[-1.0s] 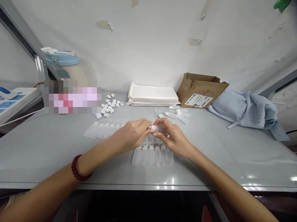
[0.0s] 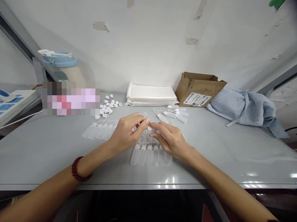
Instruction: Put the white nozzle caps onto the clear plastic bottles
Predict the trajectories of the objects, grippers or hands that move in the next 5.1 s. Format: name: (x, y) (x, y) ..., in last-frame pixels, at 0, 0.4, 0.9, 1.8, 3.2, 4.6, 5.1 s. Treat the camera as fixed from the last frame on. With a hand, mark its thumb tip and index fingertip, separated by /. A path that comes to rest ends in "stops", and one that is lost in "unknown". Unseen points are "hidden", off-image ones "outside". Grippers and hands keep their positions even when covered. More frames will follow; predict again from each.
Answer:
clear plastic bottle: (155, 131) (212, 100) (181, 111) (177, 108) hidden hidden hidden
white nozzle cap: (149, 128) (215, 91) hidden hidden hidden hidden hidden
clear plastic bottle: (168, 158) (168, 158) (168, 158) (168, 158) (168, 158) (155, 127) (156, 129)
white nozzle cap: hidden hidden hidden (118, 107) (129, 111) (146, 120) (148, 126)
left hand: (147, 119)/(145, 128) (111, 104)/(111, 106) (111, 110)/(110, 114) (119, 109)/(118, 111) (130, 113)/(127, 114) (149, 122)/(146, 123) (151, 130)/(148, 130)
right hand: (153, 133)/(148, 127) (214, 96)/(211, 93) (178, 105)/(175, 107) (173, 105)/(177, 105) (165, 173)/(167, 144) (160, 136)/(150, 120) (161, 134)/(152, 126)

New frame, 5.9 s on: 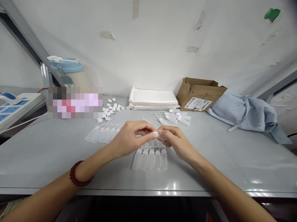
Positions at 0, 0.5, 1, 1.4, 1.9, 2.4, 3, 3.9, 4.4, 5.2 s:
clear plastic bottle: (161, 136) (159, 133) (161, 136) (161, 136) (160, 135) (160, 136) (162, 136) (163, 127) (160, 134) (161, 136)
white nozzle cap: (156, 134) (154, 130) (155, 135) (156, 134) (156, 133) (155, 133) (156, 133) (153, 126) (154, 132) (155, 133)
left hand: (157, 136)/(160, 135) (155, 134)/(154, 128) (154, 137)/(159, 135) (155, 136)/(156, 135) (156, 135)/(156, 135) (155, 136)/(155, 136) (154, 134)/(154, 136) (154, 128)/(151, 132) (155, 127)/(143, 141) (157, 137)/(152, 138)
right hand: (158, 131)/(162, 140) (157, 130)/(158, 139) (158, 133)/(158, 142) (158, 133)/(158, 142) (159, 130)/(161, 141) (157, 132)/(159, 142) (157, 136)/(155, 137) (164, 126)/(161, 129) (159, 137)/(157, 134) (159, 130)/(167, 143)

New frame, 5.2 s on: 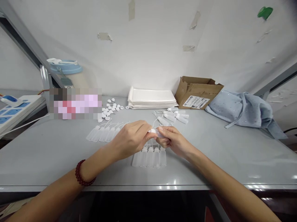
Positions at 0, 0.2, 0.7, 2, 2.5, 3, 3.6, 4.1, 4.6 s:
clear plastic bottle: (160, 133) (161, 126) (174, 117) (176, 116) (171, 117) hidden hidden hidden hidden
white nozzle cap: (154, 131) (154, 123) (168, 114) (167, 114) hidden hidden hidden hidden hidden
clear plastic bottle: hidden hidden (182, 140) (182, 140) (182, 140) (183, 142) (187, 132) (169, 124) (160, 129)
white nozzle cap: hidden hidden hidden hidden hidden (108, 117) (115, 105) (152, 125) (153, 129)
left hand: (155, 134)/(150, 136) (145, 125)/(141, 127) (125, 109)/(124, 110) (116, 105)/(116, 106) (108, 113)/(108, 114) (107, 119)/(109, 117) (119, 107)/(115, 105) (155, 127)/(155, 126) (156, 129)/(155, 133)
right hand: (158, 127)/(165, 139) (159, 124)/(157, 128) (168, 116)/(166, 113) (170, 114)/(170, 112) (176, 119)/(177, 121) (180, 137)/(182, 137) (184, 132)/(183, 131) (165, 126)/(165, 120) (157, 131)/(155, 127)

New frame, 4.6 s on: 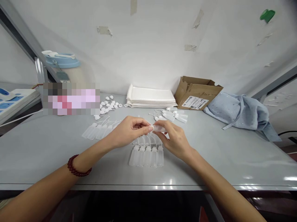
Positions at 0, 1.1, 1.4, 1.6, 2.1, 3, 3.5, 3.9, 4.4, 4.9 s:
clear plastic bottle: (159, 128) (161, 131) (160, 130) (162, 130) (162, 125) (160, 132) (165, 132) (162, 132) (167, 126) (177, 111)
white nozzle cap: (151, 128) (152, 128) (153, 128) (154, 128) (156, 124) (153, 132) (156, 132) (155, 131) (160, 125) hidden
left hand: (155, 128)/(153, 132) (153, 127)/(152, 132) (153, 129)/(155, 133) (154, 127)/(152, 134) (156, 126)/(155, 133) (154, 132)/(150, 145) (157, 132)/(152, 143) (154, 130)/(149, 141) (157, 123)/(157, 129) (115, 101)/(117, 105)
right hand: (156, 130)/(154, 126) (153, 131)/(153, 127) (154, 129)/(154, 129) (153, 131)/(155, 128) (159, 124)/(157, 120) (155, 132)/(154, 141) (155, 135)/(156, 139) (157, 134)/(160, 140) (162, 122)/(164, 132) (175, 108)/(175, 102)

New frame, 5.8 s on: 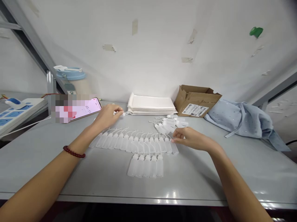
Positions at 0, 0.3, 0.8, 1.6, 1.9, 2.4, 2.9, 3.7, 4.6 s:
clear plastic bottle: (174, 147) (174, 147) (181, 139) (161, 135) (161, 136) (161, 141) stops
white nozzle cap: (123, 114) (126, 117) (141, 123) (151, 129) (155, 133) (155, 136) stops
left hand: (122, 111)/(123, 115) (125, 113)/(125, 117) (140, 120)/(139, 124) (152, 127)/(153, 131) (155, 131)/(155, 134) (155, 136)/(157, 136) (155, 138)/(156, 138) (155, 138)/(155, 143) (152, 139)/(153, 143)
right hand: (172, 140)/(174, 141) (175, 158)/(168, 140) (180, 146)/(174, 132) (159, 140)/(154, 131) (159, 139)/(156, 132) (156, 144)/(155, 136) (157, 141)/(155, 135) (156, 143)/(154, 137) (157, 144)/(157, 131)

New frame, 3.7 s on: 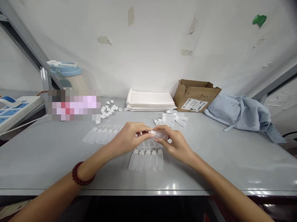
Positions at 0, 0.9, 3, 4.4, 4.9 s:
clear plastic bottle: (161, 135) (161, 135) (190, 112) hidden hidden
clear plastic bottle: (168, 141) (168, 141) (168, 141) (169, 142) (175, 135)
left hand: (154, 133)/(155, 138) (152, 134)/(153, 137) (136, 112)/(137, 116) (103, 112)/(103, 114) (97, 123)/(98, 122)
right hand: (156, 138)/(154, 131) (156, 138)/(156, 126) (189, 107)/(186, 107) (170, 152)/(164, 137) (174, 144)/(170, 130)

